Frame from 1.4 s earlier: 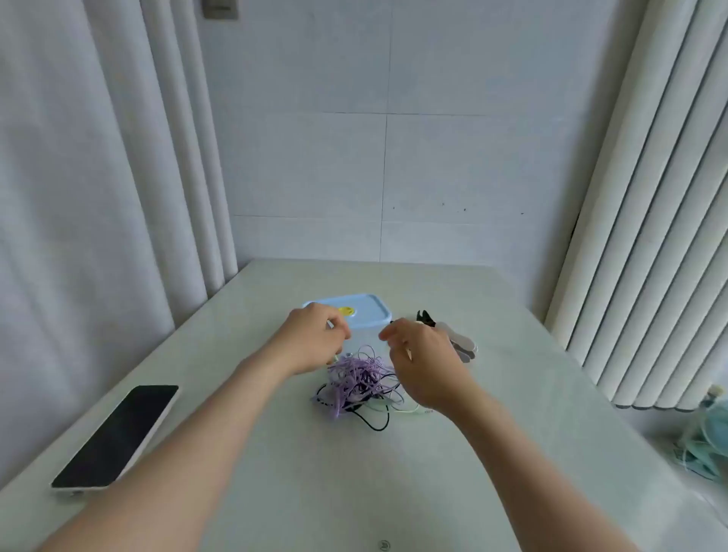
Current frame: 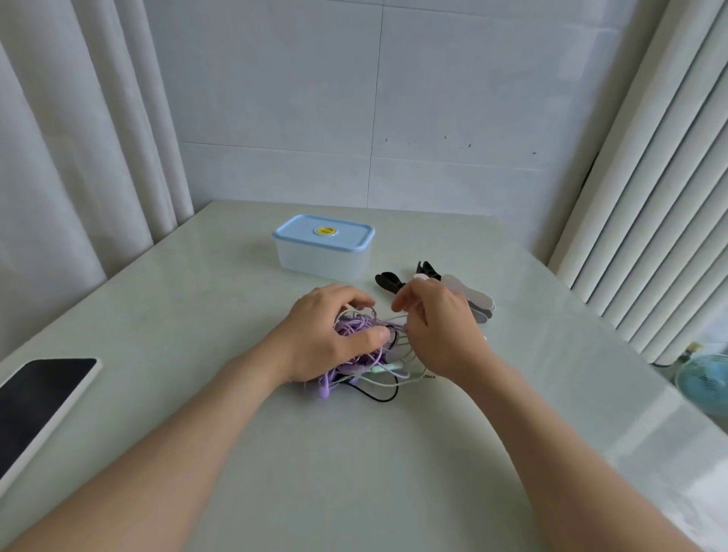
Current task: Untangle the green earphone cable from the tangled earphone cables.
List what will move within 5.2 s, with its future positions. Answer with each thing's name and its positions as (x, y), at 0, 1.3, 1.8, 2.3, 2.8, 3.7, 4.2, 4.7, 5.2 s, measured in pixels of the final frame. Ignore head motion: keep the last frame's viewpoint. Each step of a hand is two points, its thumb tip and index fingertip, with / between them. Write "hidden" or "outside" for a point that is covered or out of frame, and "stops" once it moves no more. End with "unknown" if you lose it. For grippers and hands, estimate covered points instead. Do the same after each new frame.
tangled bundle of purple and black earphones: (358, 347) (337, 319) (335, 316) (338, 334) (340, 322) (336, 324) (332, 325) (329, 327) (320, 318)
green earphone cable: (392, 366) (380, 316) (377, 309) (383, 313) (389, 299) (384, 319) (363, 308) (359, 294) (328, 264)
left hand: (387, 334)/(377, 310) (324, 278)/(351, 289) (317, 277)/(348, 273) (360, 311)/(365, 295) (336, 296)/(336, 302) (309, 275)/(330, 275) (312, 260)/(321, 268) (313, 251)/(319, 262) (270, 237)/(280, 251)
right hand: (427, 311)/(397, 309) (403, 321)/(395, 284) (379, 304)/(368, 298) (395, 284)/(386, 304) (449, 270)/(430, 278) (468, 278)/(456, 263) (444, 305)/(441, 298) (349, 350)/(359, 348) (418, 305)/(405, 314)

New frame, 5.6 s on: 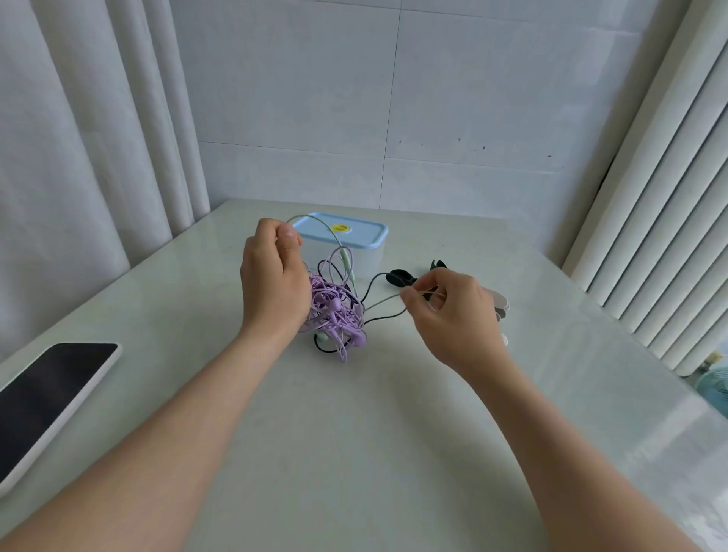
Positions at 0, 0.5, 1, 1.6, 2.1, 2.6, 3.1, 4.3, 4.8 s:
tangled bundle of purple and black earphones: (336, 308) (359, 312) (361, 284) (350, 287) (342, 295) (381, 297) (375, 297) (380, 302) (377, 302)
green earphone cable: (347, 262) (387, 321) (492, 355) (497, 360) (498, 363) (411, 344) (342, 279) (359, 263) (328, 273)
left hand: (281, 232)/(294, 242) (334, 283)/(325, 300) (336, 315)/(367, 265) (331, 252)/(338, 265) (316, 251)/(322, 254) (381, 308)/(363, 305) (309, 268)/(335, 275) (373, 287)/(391, 251) (308, 235)/(333, 235)
right hand: (410, 287)/(413, 298) (407, 329)/(387, 319) (383, 295)/(373, 302) (404, 306)/(361, 301) (360, 311)/(364, 327) (395, 283)/(390, 300) (420, 291)/(428, 258) (398, 282)/(381, 275) (414, 293)/(404, 287)

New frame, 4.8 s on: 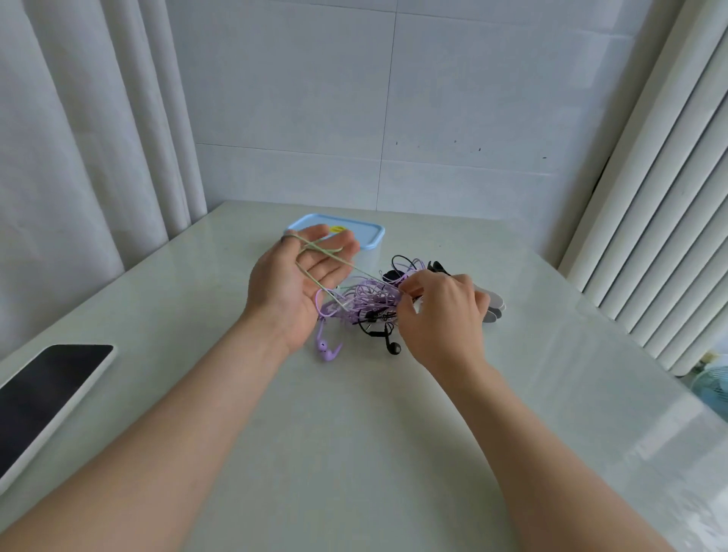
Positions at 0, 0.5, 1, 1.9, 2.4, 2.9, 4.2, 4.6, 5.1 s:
green earphone cable: (324, 273) (351, 291) (312, 296) (317, 369) (320, 370) (324, 375) (361, 288) (351, 257) (368, 273)
left hand: (304, 236)/(330, 235) (379, 291)/(371, 290) (290, 226)/(308, 226) (326, 299)/(323, 314) (354, 316)/(337, 297) (373, 325)/(365, 328) (364, 296)/(361, 266) (328, 240)/(330, 254) (366, 278)/(367, 273)
right hand: (410, 294)/(400, 287) (387, 289)/(384, 285) (407, 313)/(392, 287) (403, 319)/(370, 279) (387, 328)/(387, 313) (402, 322)/(388, 309) (398, 285)/(393, 293) (404, 283)/(406, 287) (379, 297)/(377, 292)

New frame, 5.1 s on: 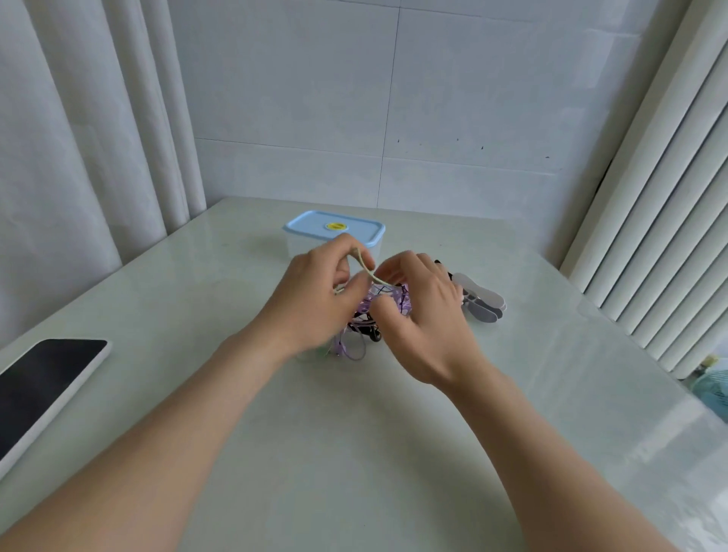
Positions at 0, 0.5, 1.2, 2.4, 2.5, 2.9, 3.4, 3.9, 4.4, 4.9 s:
tangled bundle of purple and black earphones: (370, 307) (369, 310) (365, 306) (366, 300) (366, 301) (366, 304) (371, 300) (354, 296) (349, 291) (342, 307)
green earphone cable: (366, 271) (385, 266) (396, 259) (437, 303) (440, 335) (390, 298) (430, 328) (430, 360) (428, 396) (428, 396)
left hand: (365, 275)/(366, 271) (353, 302)/(389, 252) (333, 244)/(345, 275) (338, 286)/(343, 282) (332, 277)/(335, 283) (355, 266)/(366, 282) (358, 290)/(355, 272) (344, 310)/(329, 289) (359, 321)/(345, 296) (297, 257)/(324, 257)
right hand: (378, 295)/(375, 290) (389, 266)/(373, 285) (450, 263)/(452, 254) (498, 232)/(486, 239) (484, 228)/(493, 228) (369, 288)/(377, 310) (449, 221)/(444, 277) (411, 292)/(426, 297) (428, 357)/(420, 320) (367, 309)/(375, 291)

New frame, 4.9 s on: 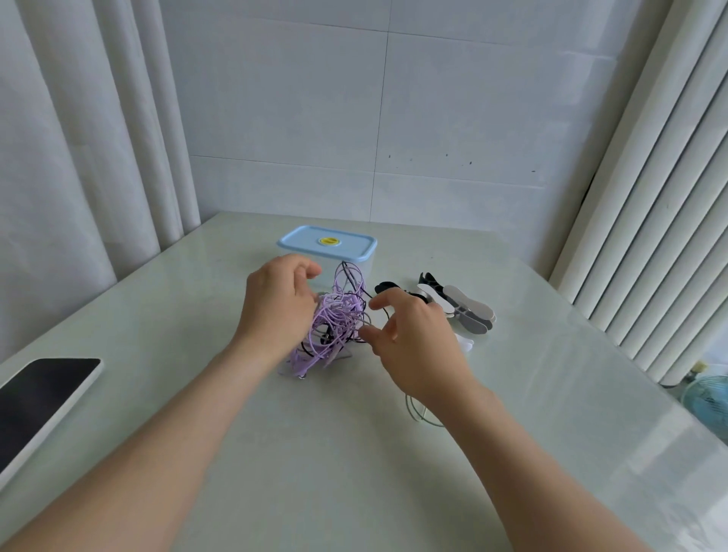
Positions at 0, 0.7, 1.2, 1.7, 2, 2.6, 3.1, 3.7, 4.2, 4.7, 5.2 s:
tangled bundle of purple and black earphones: (336, 321) (347, 323) (350, 324) (350, 330) (364, 336) (371, 330) (374, 331) (381, 334) stops
green earphone cable: (419, 410) (416, 406) (413, 402) (416, 401) (418, 398) (420, 397) (343, 297) (416, 399) (330, 325) (337, 328) (329, 328)
left hand: (290, 272)/(317, 272) (310, 294)/(326, 286) (338, 294)/(344, 286) (351, 287)/(343, 297) (345, 300)/(356, 292) (354, 294)/(358, 299) (318, 266)/(317, 279) (383, 312)/(368, 322) (298, 243)/(288, 258) (353, 297)/(346, 298) (332, 273)/(322, 271)
right hand: (360, 323)/(368, 305) (396, 324)/(370, 318) (397, 314)/(368, 304) (377, 292)/(381, 328) (385, 310)/(396, 331) (400, 302)/(398, 320) (413, 300)/(423, 328) (403, 288)/(412, 318) (417, 302)/(425, 323) (417, 290)/(420, 316) (419, 291)/(419, 313)

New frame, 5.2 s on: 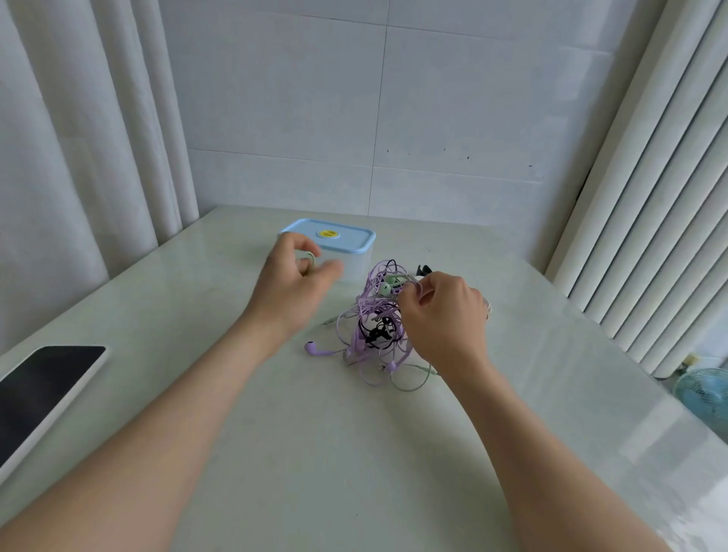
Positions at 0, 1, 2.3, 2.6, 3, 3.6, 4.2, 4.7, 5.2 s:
tangled bundle of purple and black earphones: (379, 319) (394, 313) (394, 299) (396, 292) (386, 298) (372, 301) (348, 302) stops
green earphone cable: (328, 316) (331, 327) (328, 324) (307, 360) (280, 351) (276, 346) (287, 344) (296, 338) (301, 340)
left hand: (331, 264)/(321, 262) (319, 245)/(308, 264) (308, 315)/(320, 306) (364, 300)/(355, 320) (326, 263)/(328, 286) (294, 255)/(297, 266) (258, 237)/(264, 243) (256, 228)/(264, 234) (288, 220)/(289, 229)
right hand: (416, 282)/(416, 303) (437, 275)/(439, 301) (447, 254)/(427, 271) (448, 251)/(427, 264) (435, 258)/(415, 272) (428, 258)/(416, 279) (398, 304)/(394, 286) (412, 307)/(398, 294) (385, 304)/(371, 299)

